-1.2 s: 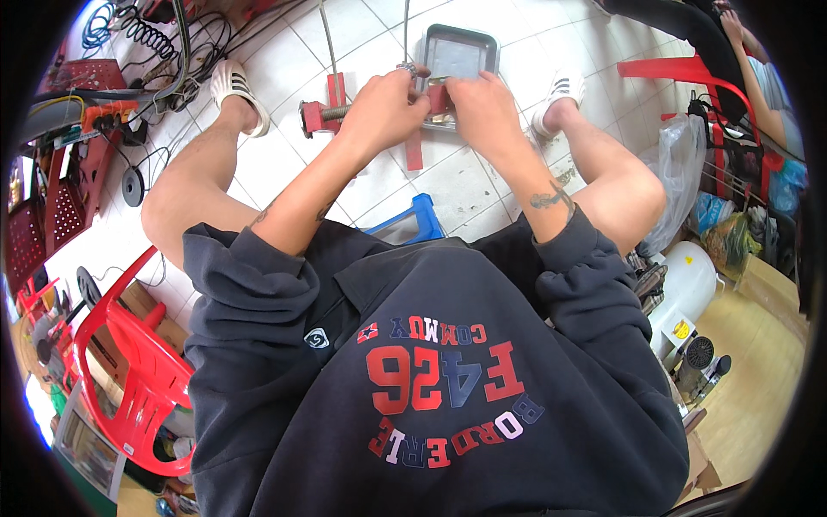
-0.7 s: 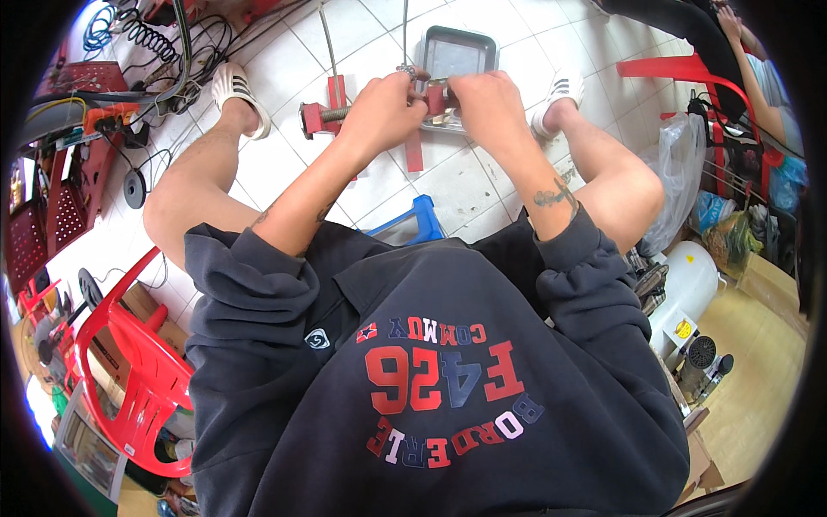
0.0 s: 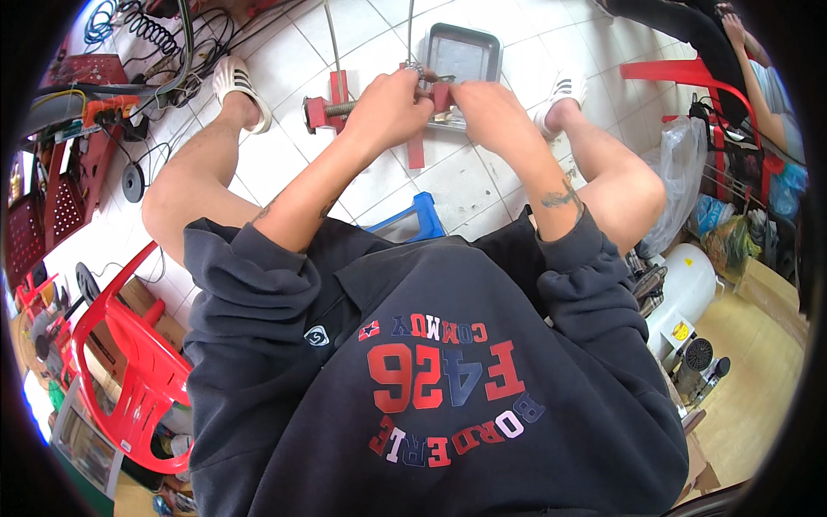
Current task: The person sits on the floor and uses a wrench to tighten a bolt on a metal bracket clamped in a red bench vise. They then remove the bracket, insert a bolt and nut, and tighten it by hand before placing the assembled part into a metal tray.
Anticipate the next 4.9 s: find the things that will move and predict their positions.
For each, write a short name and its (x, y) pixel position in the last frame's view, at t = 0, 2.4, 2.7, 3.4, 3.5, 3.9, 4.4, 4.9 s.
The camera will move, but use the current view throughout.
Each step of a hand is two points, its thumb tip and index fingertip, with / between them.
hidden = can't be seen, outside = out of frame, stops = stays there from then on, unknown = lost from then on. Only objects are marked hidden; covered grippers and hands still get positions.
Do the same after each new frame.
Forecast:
threaded metal spindle with round knob: (442, 79) hidden hidden hidden hidden hidden (447, 96) (468, 103)
right hand: (466, 105)/(459, 98) (451, 109)/(446, 107) (444, 106)/(444, 98) (465, 95)/(462, 95) (452, 92)/(450, 85) (461, 117)/(456, 108) (462, 103)/(458, 92) (459, 99)/(458, 86)

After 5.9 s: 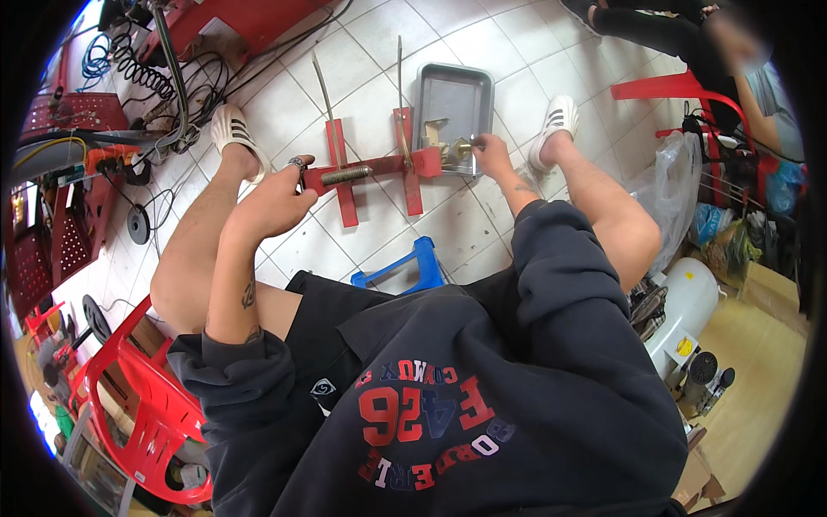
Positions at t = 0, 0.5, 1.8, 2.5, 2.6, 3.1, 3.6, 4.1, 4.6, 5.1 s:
threaded metal spindle with round knob: (337, 176) (334, 178) (330, 180) (325, 182) (324, 184) (324, 183) (320, 187) stops
threaded metal spindle with round knob: (461, 147) (465, 151) (444, 174) stops
left hand: (305, 194)/(304, 169) (301, 193)/(308, 164) (304, 154)/(309, 192) (286, 157)/(291, 165) (286, 153)/(289, 161) (271, 146)/(275, 150) (247, 146)/(257, 153) (242, 146)/(265, 159) (255, 143)/(275, 151) (250, 148)/(267, 155)
right hand: (474, 146)/(474, 142) (466, 157)/(466, 145) (347, 187)/(350, 165) (351, 179)/(349, 164) (352, 174)/(353, 161) (342, 176)/(353, 161) (339, 179)/(359, 150) (335, 186)/(367, 164) (355, 193)/(369, 172) (351, 198)/(369, 174)

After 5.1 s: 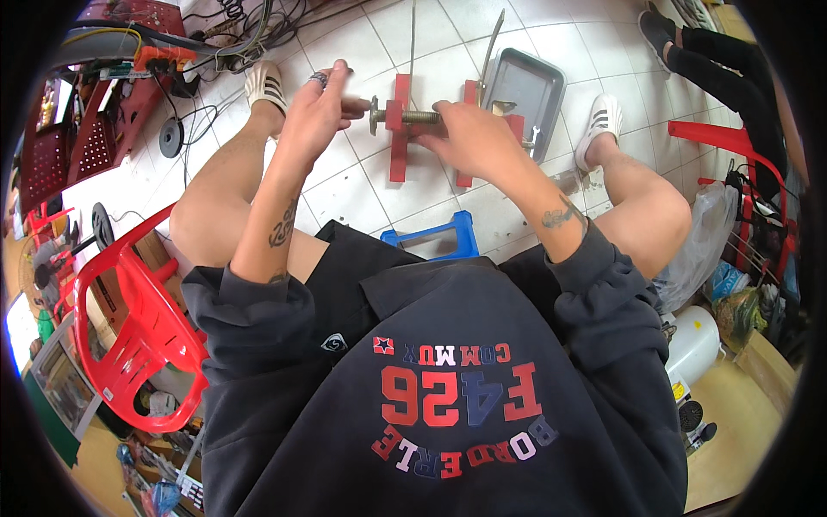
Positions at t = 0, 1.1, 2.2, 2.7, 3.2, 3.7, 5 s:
left hand: (343, 62)/(350, 79) (353, 73)/(349, 85) (354, 67)/(351, 86) (342, 59)/(344, 75) (368, 93)/(356, 126) (351, 68)/(342, 79) (339, 63)/(334, 86)
right hand: (427, 144)/(449, 127) (430, 125)/(438, 119) (421, 129)/(428, 118) (410, 144)/(434, 109) (412, 149)/(441, 113) (412, 153)/(439, 119) (407, 165)/(441, 103)

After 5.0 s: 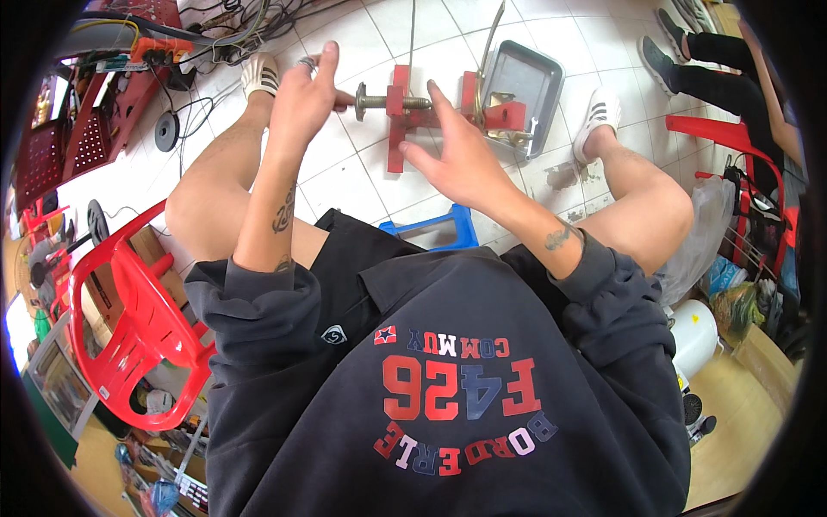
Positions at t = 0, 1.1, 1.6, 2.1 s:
left hand: (340, 45)/(333, 70) (344, 45)/(331, 77) (346, 45)/(330, 68) (356, 55)/(335, 83)

